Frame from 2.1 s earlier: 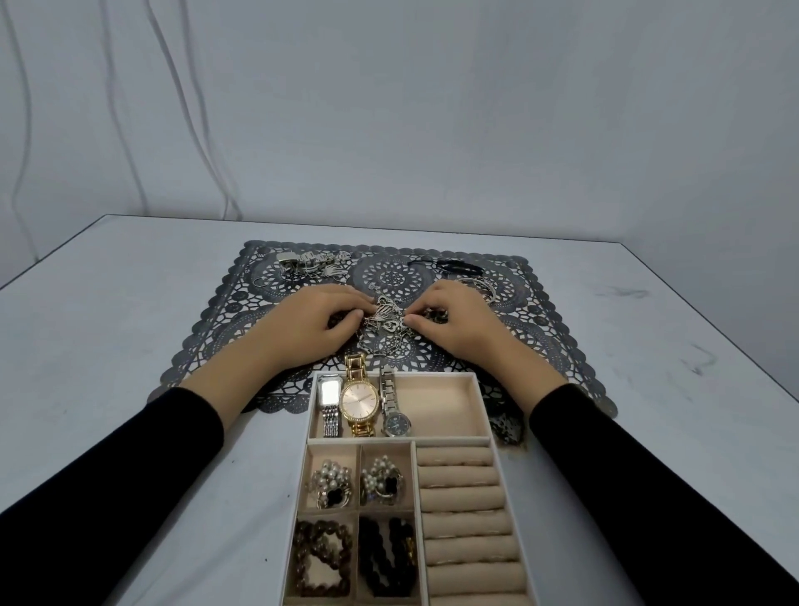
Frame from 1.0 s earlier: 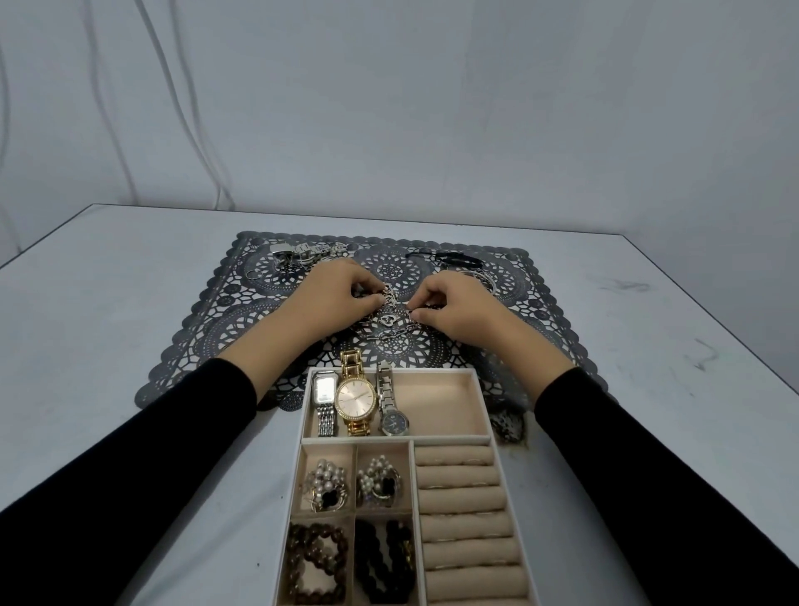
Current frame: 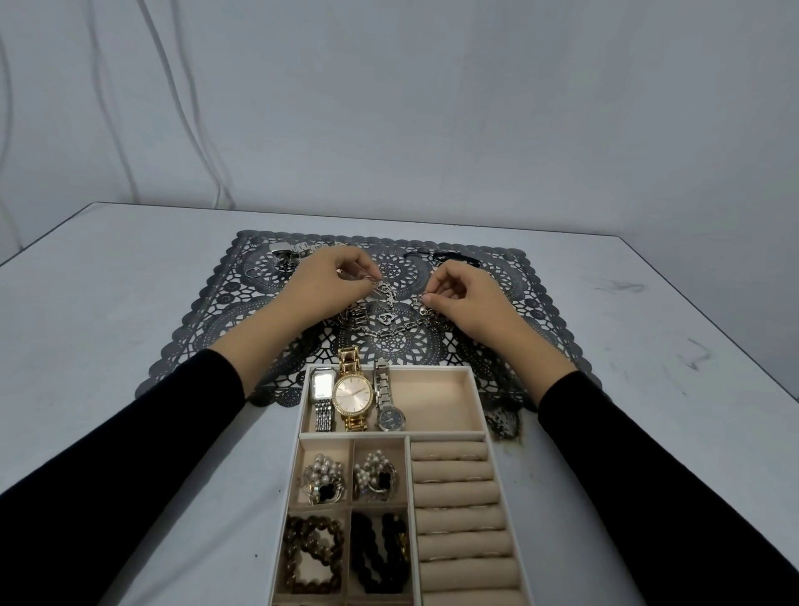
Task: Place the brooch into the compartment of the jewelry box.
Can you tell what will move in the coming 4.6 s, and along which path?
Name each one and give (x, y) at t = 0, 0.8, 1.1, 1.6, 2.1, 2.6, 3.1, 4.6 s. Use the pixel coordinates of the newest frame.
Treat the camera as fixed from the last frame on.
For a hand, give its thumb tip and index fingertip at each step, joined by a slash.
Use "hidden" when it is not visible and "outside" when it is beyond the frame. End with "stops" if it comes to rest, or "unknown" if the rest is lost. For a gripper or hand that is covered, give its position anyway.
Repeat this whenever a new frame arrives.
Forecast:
silver shell-shaped brooch: (385, 292) (376, 271) (362, 284) (333, 362) (317, 347) (320, 347) (323, 358) (326, 480)
silver swirl brooch: (422, 307) (434, 278) (431, 289) (389, 410) (376, 469) stops
left hand: (374, 284)/(381, 278) (363, 262)/(361, 253) (346, 275)/(343, 266) (312, 362)/(306, 350) (294, 343)/(287, 333) (296, 346)/(288, 333) (299, 359)/(294, 350) (338, 471)/(349, 453)
right hand: (421, 299)/(427, 292) (438, 268)/(442, 262) (436, 277)/(440, 271) (396, 406)/(396, 394) (387, 467)/(386, 451) (376, 466)/(369, 461) (457, 360)/(444, 348) (497, 371)/(497, 352)

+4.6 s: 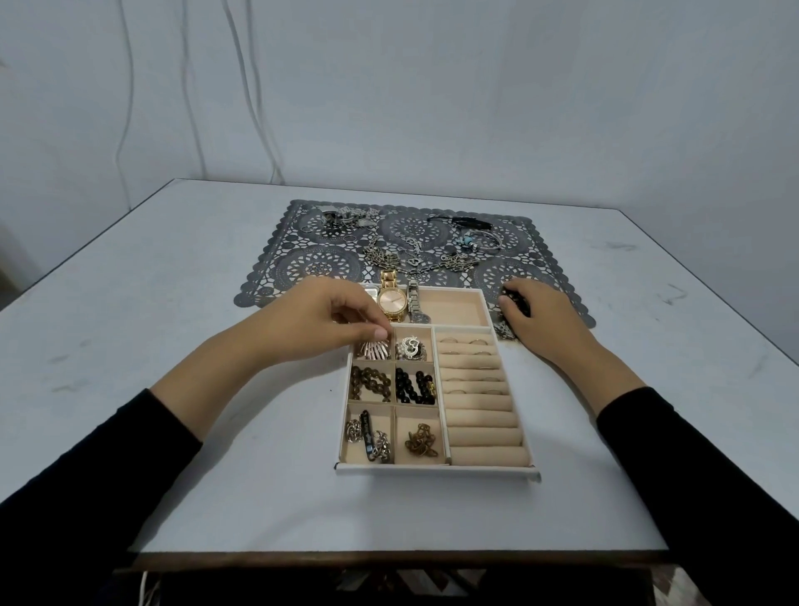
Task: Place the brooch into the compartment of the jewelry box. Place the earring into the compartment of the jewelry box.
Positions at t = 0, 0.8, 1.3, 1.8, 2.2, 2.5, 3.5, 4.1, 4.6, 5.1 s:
small silver pin brooch: hidden hidden hidden (418, 248) (418, 248) (430, 246) (436, 221) (445, 221) (450, 218) (455, 207)
small jeweled brooch: hidden hidden hidden hidden hidden (415, 247) (415, 247) (430, 251) (430, 227) (409, 187)
left hand: (387, 334)/(393, 326) (367, 275)/(376, 277) (363, 255)/(370, 244) (400, 236)/(407, 227) (393, 234)/(403, 235) (388, 234)/(400, 233) (391, 239)/(407, 241) (431, 248)/(430, 247) (422, 227)/(423, 225) (401, 190)/(401, 189)
right hand: (502, 295)/(503, 285) (505, 290)/(503, 284) (477, 254)/(473, 245) (434, 244)/(430, 243) (429, 244)/(416, 240) (438, 239)/(430, 236) (438, 213)/(434, 215) (448, 215)/(445, 215) (451, 214)/(449, 212) (458, 201)/(456, 199)

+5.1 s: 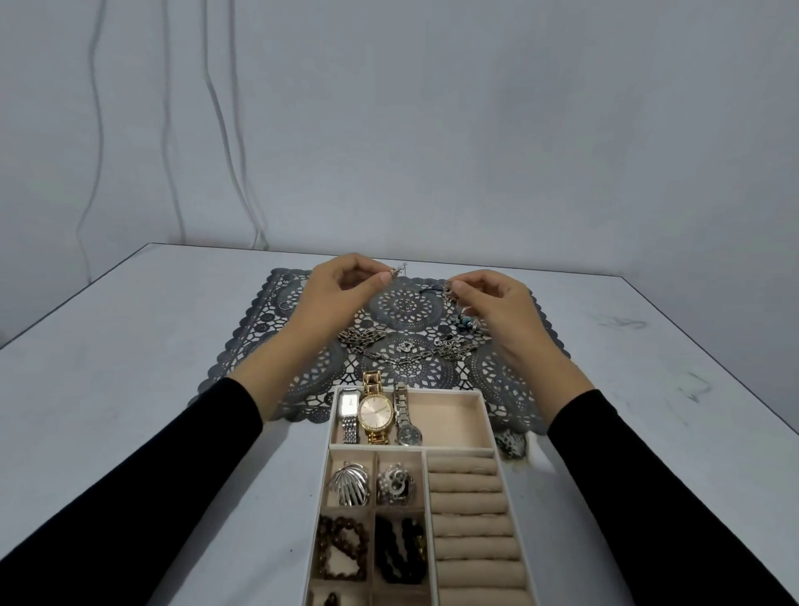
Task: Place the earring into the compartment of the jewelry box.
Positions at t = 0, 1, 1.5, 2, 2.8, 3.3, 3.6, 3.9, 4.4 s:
small silver pin brooch: (449, 295) (426, 373) (392, 466) (393, 480) stops
small jeweled brooch: (398, 271) (356, 320) (354, 313) (356, 311) (364, 321) (380, 337) (394, 366) (382, 393) (362, 391)
left hand: (388, 276)/(389, 274) (339, 331)/(339, 323) (336, 325)/(333, 317) (339, 322)/(336, 314) (346, 335)/(346, 325) (363, 350)/(363, 340) (378, 374)/(381, 364) (367, 399)/(371, 388) (346, 395)/(349, 377)
right hand: (453, 286)/(450, 283) (435, 370)/(428, 356) (400, 464)/(393, 454) (392, 467)/(385, 465) (405, 445)/(400, 447) (511, 409)/(515, 376) (508, 415)/(524, 433) stops

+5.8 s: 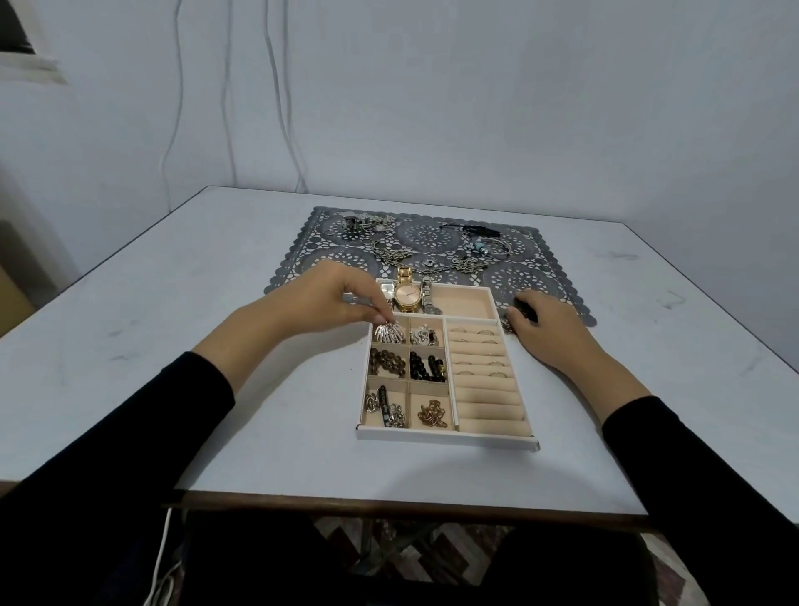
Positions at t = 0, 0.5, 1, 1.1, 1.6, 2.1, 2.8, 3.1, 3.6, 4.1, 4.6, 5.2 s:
silver heart earring: hidden hidden hidden hidden (455, 261) (462, 262) (466, 233) (462, 226) (457, 235) (452, 304) (438, 378) (426, 414)
silver heart earring: hidden hidden hidden hidden (429, 261) (433, 262) (430, 242) (418, 232) (398, 241) (387, 273) stops
left hand: (386, 320)/(396, 313) (384, 314)/(392, 303) (374, 260)/(384, 255) (378, 258)/(386, 251) (422, 251)/(427, 247) (433, 261)/(436, 256) (427, 239)/(429, 234) (415, 227)/(416, 222) (396, 234)/(398, 224) (386, 268)/(388, 257) (379, 267)/(379, 257) (382, 273)/(384, 262)
right hand: (509, 305)/(518, 314) (509, 304)/(515, 305) (512, 272)/(512, 263) (502, 264)/(499, 253) (461, 253)/(458, 249) (463, 258)/(464, 259) (461, 225)/(463, 226) (459, 219)/(460, 218) (462, 227)/(459, 220) (454, 294)/(448, 282) (440, 368)/(430, 356) (428, 405)/(414, 395)

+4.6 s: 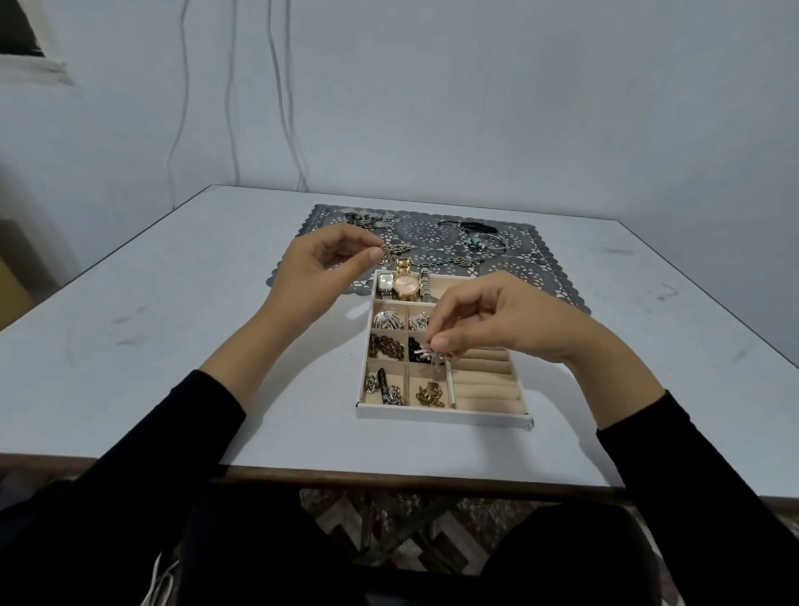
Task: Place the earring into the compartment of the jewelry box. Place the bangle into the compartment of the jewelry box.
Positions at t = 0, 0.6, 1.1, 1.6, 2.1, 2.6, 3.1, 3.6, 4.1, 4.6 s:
silver heart earring: (436, 356) (425, 391) stops
silver heart earring: (381, 260) (384, 264) (388, 271) (389, 277) (398, 299) (386, 367) (384, 388) stops
left hand: (379, 254)/(379, 244) (382, 259)/(384, 249) (387, 265)/(388, 255) (386, 272)/(390, 261) (395, 293)/(398, 283) (387, 355)/(396, 348) (394, 380)/(404, 375) (392, 376)/(409, 368) (386, 283)/(394, 280) (373, 253)/(378, 245)
right hand: (438, 347)/(428, 337) (427, 385)/(413, 374) (435, 384)/(416, 372) (515, 284)/(511, 275) (511, 308)/(517, 314) (511, 307)/(516, 312) (512, 307)/(515, 313) (512, 307)/(515, 311) (519, 293)/(519, 298) (499, 264)/(497, 252)

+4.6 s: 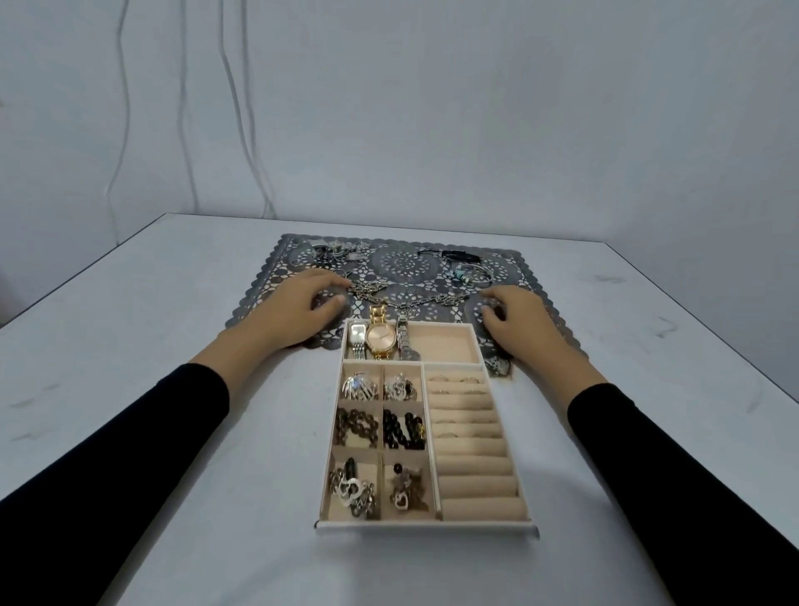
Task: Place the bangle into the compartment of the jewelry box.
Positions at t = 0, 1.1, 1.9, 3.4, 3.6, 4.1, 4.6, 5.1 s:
black bangle: (459, 256) (459, 256) (458, 257) (408, 244) (398, 250) (388, 264) (395, 281) (395, 279)
silver bangle with blue beads: (468, 275) (468, 275) (472, 274) (482, 266) (485, 268) (473, 294) (447, 337) (447, 343)
left hand: (343, 297)/(350, 286) (431, 260)/(438, 254) (448, 258)/(451, 256) (392, 246)/(395, 243) (380, 253)/(383, 248) (367, 271)/(369, 263) (371, 284)/(377, 276) (369, 283)/(374, 275)
right hand: (485, 304)/(483, 289) (486, 279)/(474, 275) (479, 271)/(474, 275) (502, 247)/(497, 243) (506, 252)/(502, 247) (494, 275)/(490, 269) (463, 314)/(456, 311) (457, 321)/(450, 318)

